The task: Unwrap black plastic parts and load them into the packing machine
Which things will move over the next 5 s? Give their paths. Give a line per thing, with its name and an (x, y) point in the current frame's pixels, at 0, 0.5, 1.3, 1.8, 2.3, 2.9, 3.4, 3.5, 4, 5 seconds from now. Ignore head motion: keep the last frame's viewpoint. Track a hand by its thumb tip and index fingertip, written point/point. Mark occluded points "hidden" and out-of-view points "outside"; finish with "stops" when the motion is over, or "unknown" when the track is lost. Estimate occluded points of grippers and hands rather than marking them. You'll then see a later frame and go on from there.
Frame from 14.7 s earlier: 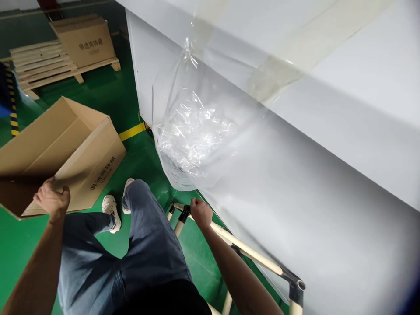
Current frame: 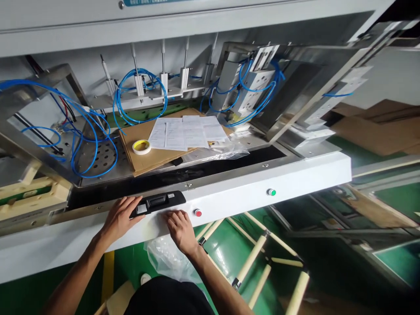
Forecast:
black plastic part: (157, 202) (162, 199) (156, 200) (154, 200) (158, 202) (154, 203) (156, 204) (159, 203) (155, 234) hidden
clear plastic sleeve: (164, 214) (167, 213) (160, 214) (158, 206) (165, 204) (172, 190) (174, 192) (168, 197) (162, 223) hidden
left hand: (142, 211)/(143, 196) (148, 208)/(148, 193) (124, 216)/(129, 215) (120, 209)/(121, 203) (148, 213)/(150, 200) (142, 209)/(146, 201) (145, 216)/(147, 200) (144, 214)/(146, 203) (137, 244)/(139, 241) outside
right hand: (167, 220)/(160, 215) (168, 220)/(163, 219) (184, 204)/(174, 198) (182, 194)/(177, 188) (185, 198)/(177, 190) (165, 201)/(156, 196) (165, 194)/(162, 191) (174, 195)/(171, 191) (155, 247)/(151, 242) unknown

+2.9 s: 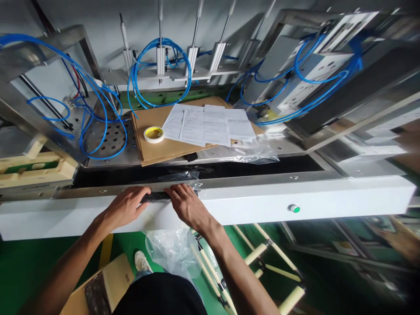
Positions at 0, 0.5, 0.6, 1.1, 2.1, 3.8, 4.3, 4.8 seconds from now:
black plastic part: (159, 197) (161, 197) (164, 197) (157, 228) hidden hidden hidden hidden
clear plastic sleeve: (180, 186) (182, 188) (175, 193) (165, 219) hidden hidden hidden hidden
left hand: (146, 201)/(151, 193) (148, 207)/(152, 191) (147, 205)/(151, 194) (137, 234)/(139, 230) outside outside outside outside
right hand: (172, 196)/(162, 190) (173, 190)/(169, 185) (182, 193)/(180, 188) (155, 245)/(151, 236) unknown

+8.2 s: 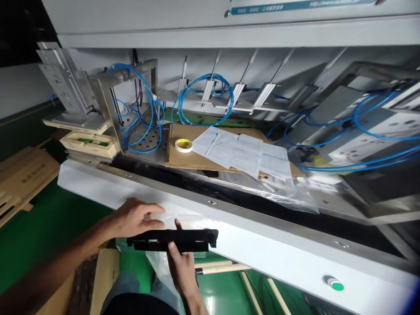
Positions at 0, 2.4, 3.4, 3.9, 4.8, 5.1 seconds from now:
black plastic part: (174, 240) (154, 188) (104, 145) (87, 131) (89, 138) (89, 138)
clear plastic sleeve: (167, 223) (171, 179) stops
left hand: (161, 225)/(164, 213) (134, 202)/(140, 192) unknown

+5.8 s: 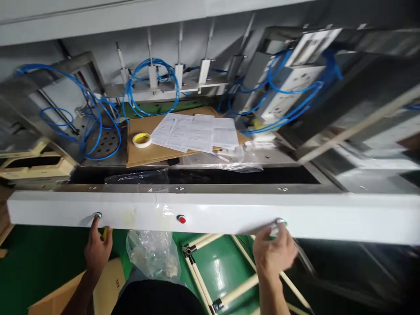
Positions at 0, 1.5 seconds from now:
clear plastic sleeve: (138, 179) (140, 188)
left hand: (108, 227)/(96, 216) (115, 176)/(120, 171)
right hand: (265, 224)/(274, 218) (158, 205)/(168, 176)

